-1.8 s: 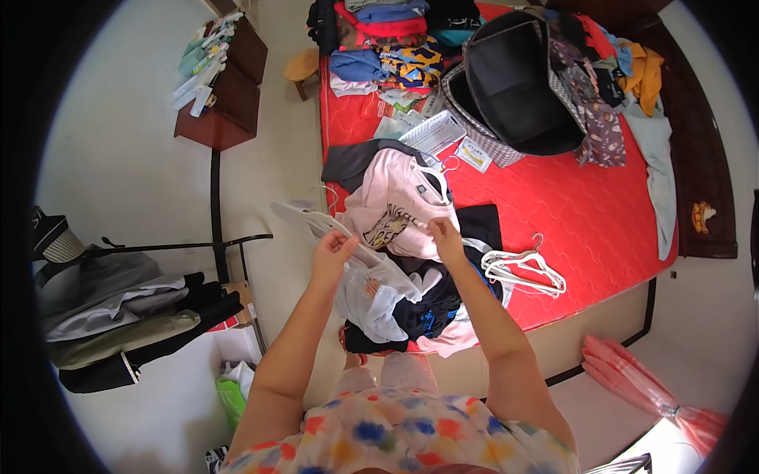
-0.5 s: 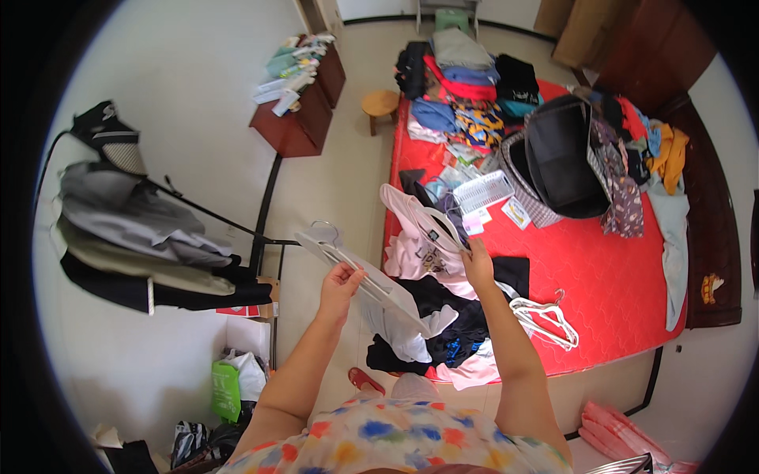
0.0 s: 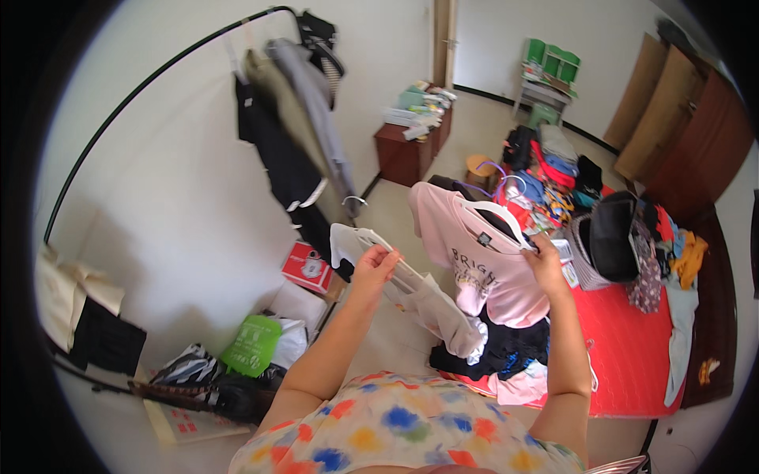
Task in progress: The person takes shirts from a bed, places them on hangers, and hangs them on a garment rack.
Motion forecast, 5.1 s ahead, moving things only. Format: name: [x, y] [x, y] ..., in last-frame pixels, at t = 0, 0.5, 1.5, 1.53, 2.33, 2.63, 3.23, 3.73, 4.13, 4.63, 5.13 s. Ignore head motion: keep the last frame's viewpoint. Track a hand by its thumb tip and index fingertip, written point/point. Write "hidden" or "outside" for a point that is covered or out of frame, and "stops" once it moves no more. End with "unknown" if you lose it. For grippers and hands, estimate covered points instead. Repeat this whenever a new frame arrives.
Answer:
light gray rainbow T-shirt on white hanger: [421, 302] [328, 329] [284, 283] [284, 281] [254, 241] [250, 241] [249, 238] [257, 236] [251, 243] [238, 240] [236, 223]
pink printed shirt on white hanger: [480, 261] [355, 304] [318, 261] [318, 258] [257, 210] [244, 217] [228, 189] [198, 157] [177, 145] [131, 153] [131, 153]
dark gray shirt on purple hanger: [457, 192] [374, 221] [324, 243] [323, 240] [243, 141] [237, 129] [213, 73] stops
left hand: [395, 254]/[395, 254] [265, 265]/[272, 262] [227, 217]/[239, 218] [227, 216]/[239, 217] [201, 185]/[212, 185] [200, 184]/[210, 184] [193, 171]/[204, 173] [202, 175]/[213, 178] [203, 183]/[212, 187] [198, 170]/[209, 174] [206, 147]/[215, 143]
right hand: [525, 255]/[527, 244] [410, 240]/[411, 230] [269, 223]/[266, 219] [268, 221]/[264, 216] [238, 83]/[242, 72] [233, 76]/[236, 65] [247, 167]/[244, 158] [271, 134]/[273, 131] [248, 77]/[253, 78] [239, 92]/[237, 76] [242, 152]/[247, 150]

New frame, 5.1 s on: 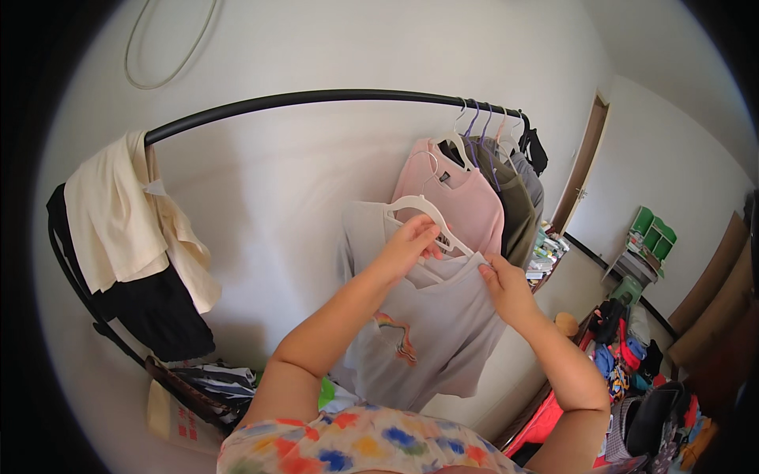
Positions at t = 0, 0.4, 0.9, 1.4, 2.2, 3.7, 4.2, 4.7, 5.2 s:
light gray rainbow T-shirt on white hanger: [421, 320] [417, 275] [419, 262] [435, 263] [435, 263] hidden hidden hidden hidden
black shirt with blue pattern: hidden hidden hidden outside outside outside [479, 473] [483, 473] outside
left hand: [436, 227]/[443, 227] [390, 234]/[394, 225] [388, 260]/[393, 256] [454, 308]/[459, 308] [560, 425]/[560, 421] [576, 464]/[591, 457] [579, 454]/[572, 456] [583, 455]/[576, 455] [609, 452]/[604, 457]
right hand: [483, 267]/[482, 264] [495, 189]/[494, 193] [480, 185]/[485, 185] [512, 314]/[525, 288] outside/[570, 469] [592, 469]/[591, 468] outside outside outside

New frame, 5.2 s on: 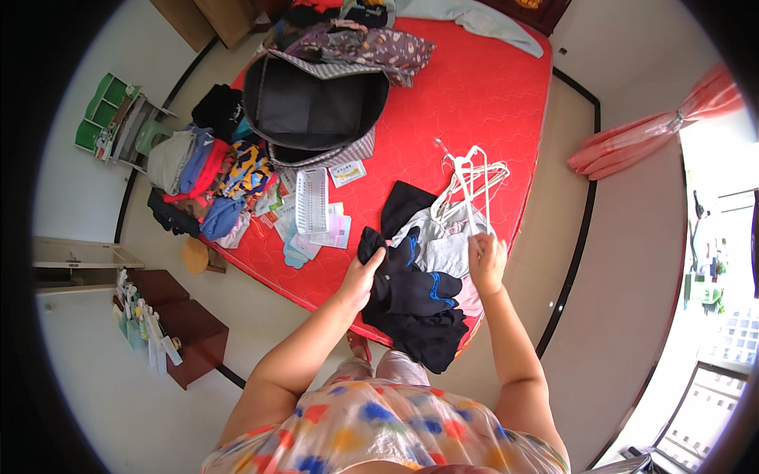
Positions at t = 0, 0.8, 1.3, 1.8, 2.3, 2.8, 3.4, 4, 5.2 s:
black shirt with blue pattern: [406, 275] [349, 224] [337, 232] [363, 220] [405, 247] [431, 227] [374, 212] [339, 227] [379, 241]
white plastic hanger: [472, 196] [367, 324] [404, 326] [436, 298] [390, 288] [462, 281] [491, 294] [396, 331] [419, 343]
left hand: [381, 251]/[387, 244] [341, 316]/[350, 299] [232, 262]/[255, 256] [328, 317]/[335, 283] [364, 316]/[354, 299] [344, 286]/[340, 277] [277, 267]/[285, 263] [287, 253]/[295, 240] [387, 361]/[373, 340]
right hand: [473, 241]/[479, 241] [348, 318]/[344, 281] [451, 334]/[458, 327] [435, 342]/[441, 313] [392, 314]/[384, 304] [464, 306]/[468, 300] [506, 308]/[511, 293] [430, 357]/[425, 336] [416, 342]/[418, 333]

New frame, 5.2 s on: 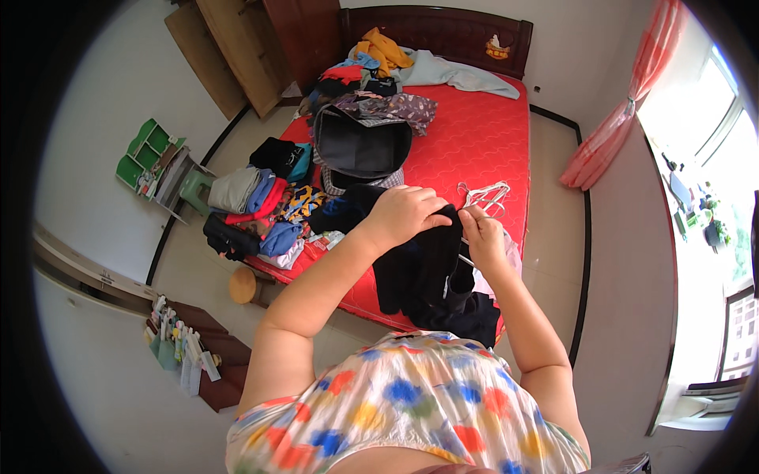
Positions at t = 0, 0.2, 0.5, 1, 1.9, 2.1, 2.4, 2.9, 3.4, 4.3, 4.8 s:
black shirt with blue pattern: [415, 255] [413, 260] [404, 242] [396, 239] [399, 233] [387, 235] [379, 236] [384, 249] [379, 259] [316, 281] [302, 281]
white plastic hanger: [463, 237] [473, 231] [456, 195] [450, 197] [418, 191] [404, 190] [397, 195] [409, 202] [403, 199] [335, 210] [320, 214]
left hand: [446, 221]/[436, 209] [435, 217]/[419, 206] [408, 186]/[386, 185] [391, 187]/[369, 186] [365, 196]/[342, 190] [355, 194]/[332, 193] [347, 198]/[326, 197] [351, 209]/[338, 201] [326, 216]/[317, 209] [260, 242]/[245, 241] [256, 238]/[241, 230]
right hand: [460, 216]/[460, 220] [472, 213]/[472, 214] [465, 237]/[463, 231] [456, 232]/[458, 229] [488, 233]/[479, 205] [494, 212]/[492, 191] [481, 209]/[481, 197] [451, 208]/[451, 203] [467, 192]/[467, 188] [457, 202]/[461, 194] [394, 227]/[403, 226]

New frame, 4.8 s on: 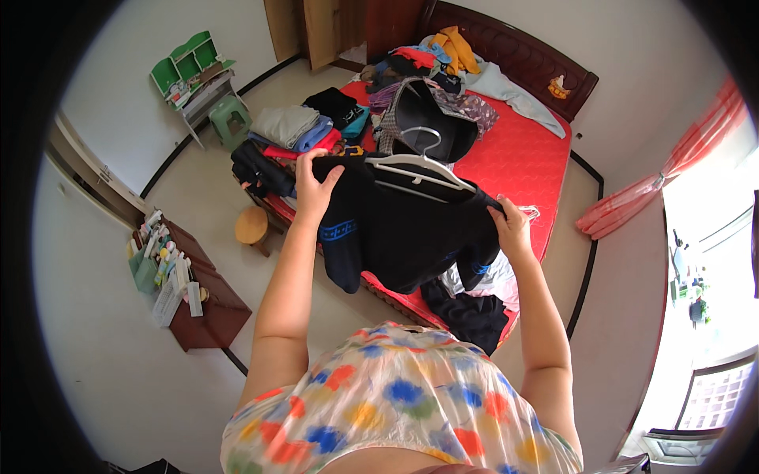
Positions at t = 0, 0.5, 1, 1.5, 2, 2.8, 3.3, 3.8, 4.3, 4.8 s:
black shirt with blue pattern: [406, 228] [408, 220] [405, 246] [412, 249] [402, 240] stops
white plastic hanger: [417, 172] [412, 171] [420, 213] [428, 213] stops
thin pink hanger: hidden hidden hidden hidden [507, 227] [463, 241] [428, 260] [448, 256] [473, 331] [499, 387]
left hand: [345, 170]/[329, 156] [366, 231]/[365, 227] [360, 265]/[357, 263] [391, 252]/[392, 247] [413, 250]/[415, 249] [476, 238]/[467, 231] [420, 246]/[425, 242] [431, 253]/[436, 247] [458, 297]/[469, 298] [458, 329]/[462, 322]
right hand: [493, 208]/[499, 210] [470, 207]/[476, 211] [449, 238]/[452, 242] [457, 243]/[457, 246] [485, 259]/[488, 259] [467, 253]/[460, 256] [445, 285]/[443, 280] [457, 310]/[455, 306] [499, 308]/[494, 308] [528, 374]/[523, 373]

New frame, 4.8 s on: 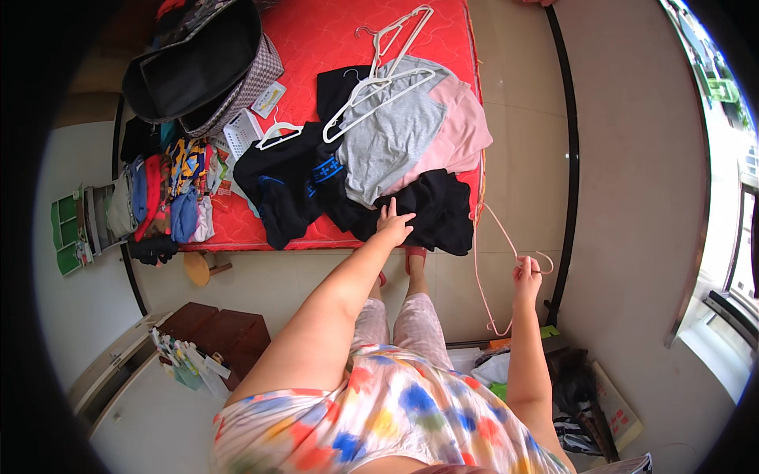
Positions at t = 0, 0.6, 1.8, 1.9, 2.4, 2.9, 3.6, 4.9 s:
thin pink hanger: [504, 267] [488, 254] [342, 103] [356, 100] [294, 45] [264, 98] [355, 32] [267, 191]
gray T-shirt with black lettering: [389, 133] [389, 128] [272, 290] [271, 272] [219, 305] [210, 327] [237, 308] [167, 309]
left hand: [411, 231]/[413, 216] [394, 192]/[388, 185] [250, 280]/[219, 221] [282, 283]/[242, 214] [188, 316]/[165, 284] [153, 315]/[139, 309] [169, 266]/[170, 261] [109, 294]/[114, 273]
right hand: [528, 256]/[520, 258] [512, 241]/[504, 242] [296, 248]/[294, 231] [266, 246]/[277, 238] [128, 310]/[133, 305] [167, 326]/[149, 305] [186, 345]/[171, 329] [236, 283]/[230, 272]

